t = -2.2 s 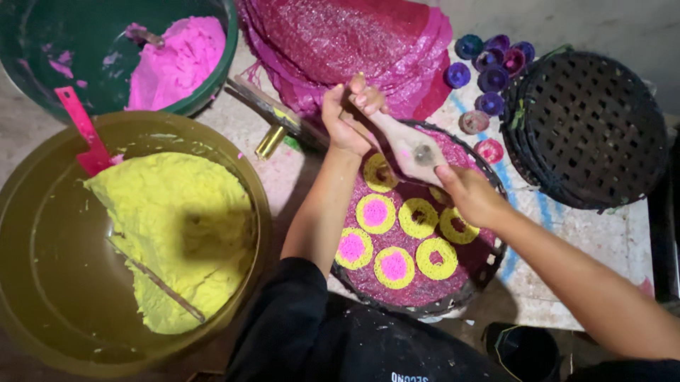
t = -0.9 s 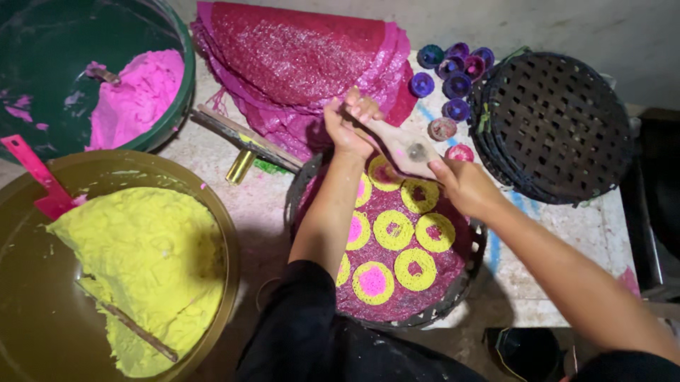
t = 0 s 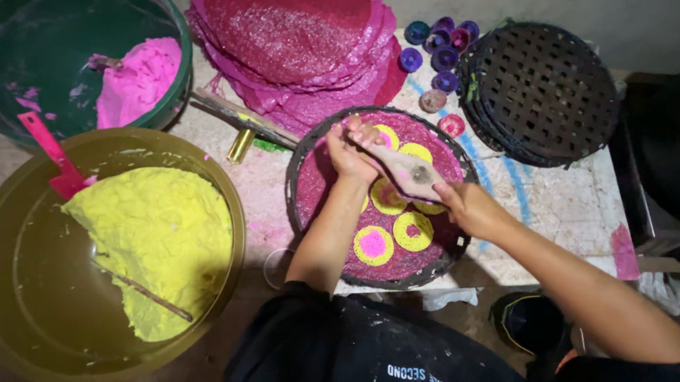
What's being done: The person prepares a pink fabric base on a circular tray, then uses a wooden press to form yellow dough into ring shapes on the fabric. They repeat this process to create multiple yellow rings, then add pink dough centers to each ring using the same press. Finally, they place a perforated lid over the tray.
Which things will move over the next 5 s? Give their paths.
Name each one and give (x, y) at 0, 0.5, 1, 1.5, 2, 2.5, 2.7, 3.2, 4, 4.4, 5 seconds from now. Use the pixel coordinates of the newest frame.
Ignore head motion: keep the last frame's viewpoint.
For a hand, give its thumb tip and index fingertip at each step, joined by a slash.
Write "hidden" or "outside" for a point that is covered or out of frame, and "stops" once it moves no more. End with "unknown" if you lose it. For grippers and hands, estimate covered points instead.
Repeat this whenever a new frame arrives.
wooden dough press with brass nozzle: (409, 172) (434, 183) (430, 180) (448, 160) (438, 155) (429, 135) (422, 138) (431, 129) (458, 158) (455, 162) (503, 135)
left hand: (336, 121)/(350, 130) (360, 133)/(371, 137) (361, 131)/(370, 139) (384, 103)/(394, 116) (376, 100)/(391, 111) (369, 83)/(386, 97) (365, 89)/(380, 101) (365, 97)/(398, 105) (418, 96)/(418, 116) (420, 108)/(419, 115) (406, 197)/(400, 156)
right hand: (436, 185)/(443, 206) (466, 199)/(468, 227) (457, 197)/(458, 197) (475, 179)/(477, 192) (465, 176)/(466, 192) (452, 154)/(456, 170) (447, 156)/(452, 172) (455, 150)/(456, 167) (479, 179)/(477, 198) (477, 182)/(477, 198) (511, 172)/(494, 192)

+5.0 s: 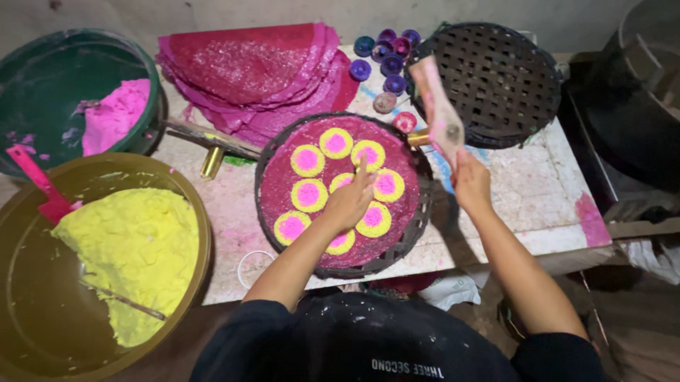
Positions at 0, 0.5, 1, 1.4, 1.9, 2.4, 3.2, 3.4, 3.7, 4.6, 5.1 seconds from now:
wooden dough press with brass nozzle: (442, 119) (453, 155) (492, 184) (446, 117) (316, 91) (228, 118) (230, 140) stops
dark woven bamboo tray: (488, 81) (488, 81) (488, 81) (488, 81) (488, 81) (488, 81) (479, 92) (481, 88) (489, 87) (520, 175) (498, 98)
left hand: (372, 190)/(361, 154) (377, 187)/(389, 161) (366, 203)/(375, 189) (322, 208)/(330, 179) (238, 265)/(233, 245) (236, 250)/(238, 229) (240, 238)/(235, 221) (238, 246)/(231, 230) (243, 240)/(236, 224) (349, 203)/(353, 188) (475, 145)/(472, 148)
right hand: (463, 152)/(454, 174) (470, 190)/(445, 208) (500, 222)/(468, 231) (455, 160)/(460, 165) (337, 108)/(344, 97) (265, 108)/(260, 93) (503, 133)/(528, 138) (517, 136)/(535, 141) (531, 130)/(540, 119) (545, 255)/(559, 245) (520, 135)/(513, 131)

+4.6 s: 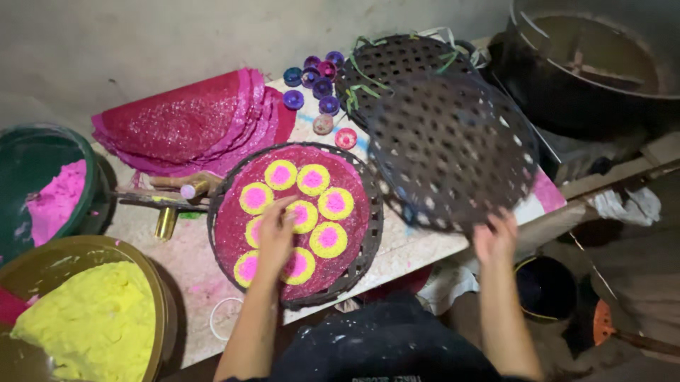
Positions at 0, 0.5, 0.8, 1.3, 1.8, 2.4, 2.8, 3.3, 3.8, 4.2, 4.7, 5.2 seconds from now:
dark woven bamboo tray: (452, 151) (407, 91) (413, 71) (411, 65) (406, 66) (396, 33) (386, 50) (415, 16) (403, 25) (407, 9) stops
stack of dark woven trays: (402, 76) (402, 76) (415, 76) (413, 69) (408, 71) (397, 37) (386, 54) (412, 8) (403, 18) (407, 6) stops
flat black lattice tray with string handles: hidden hidden hidden (419, 114) (422, 116) (452, 142) (489, 193) (469, 173) (465, 183) (468, 164) stops
left hand: (292, 216)/(293, 201) (399, 134)/(400, 137) (412, 96)/(412, 107) (407, 81)/(395, 91) (396, 86)/(387, 90) (379, 87)/(374, 81) (379, 100)/(360, 88) (363, 39)/(344, 14) (343, 15)/outside (287, 102)/(277, 80) (219, 263)/(211, 250) (224, 235)/(217, 236)
right hand: (491, 218)/(501, 205) (441, 116)/(436, 113) (449, 94)/(444, 95) (465, 110)/(460, 111) (443, 116)/(443, 108) (482, 187)/(487, 168) (516, 253)/(517, 235) (494, 227)/(496, 194) (505, 202)/(505, 192) (477, 181)/(473, 185) (335, 162)/(338, 156) (335, 157)/(338, 152)

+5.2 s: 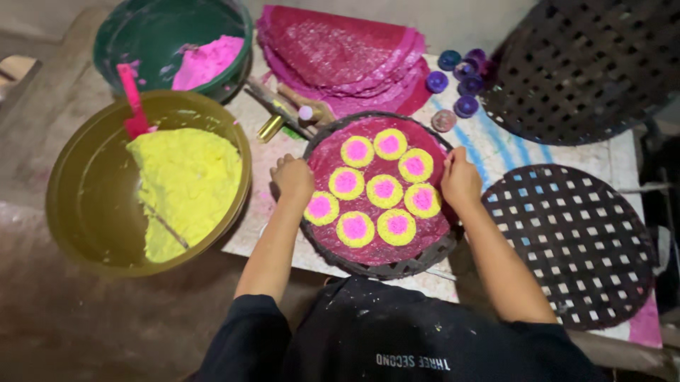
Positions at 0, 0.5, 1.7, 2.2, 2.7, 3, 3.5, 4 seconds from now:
dark red liner with yellow and pink dough rounds: (379, 191) (407, 191) (569, 240) stops
round woven tray with pink liner: (381, 196) (381, 196) (384, 189) (336, 190) (332, 182) (347, 182) (375, 189) (377, 188)
small red-pink cap: (481, 138) (481, 138) (481, 138) (481, 138) (473, 146) (468, 151) (462, 102) (553, 185)
small beige-pink cap: (443, 121) (443, 121) (443, 121) (449, 122) (484, 57) stops
small purple cap: (465, 106) (465, 106) (465, 106) (465, 106) (465, 106) (465, 106) (481, 72) (536, 192)
left hand: (309, 169)/(302, 166) (346, 152)/(348, 147) (349, 192)/(323, 179) (303, 245)/(295, 229) (296, 241)/(280, 220) (317, 241)/(301, 216) (342, 234)/(329, 212) (333, 227)/(328, 216)
right hand: (448, 161)/(454, 159) (491, 160)/(495, 159) (563, 189)/(563, 184) (462, 137)/(459, 114) (448, 209)/(439, 194) (463, 156)/(471, 134) (465, 103)/(476, 83) (540, 202)/(561, 178)

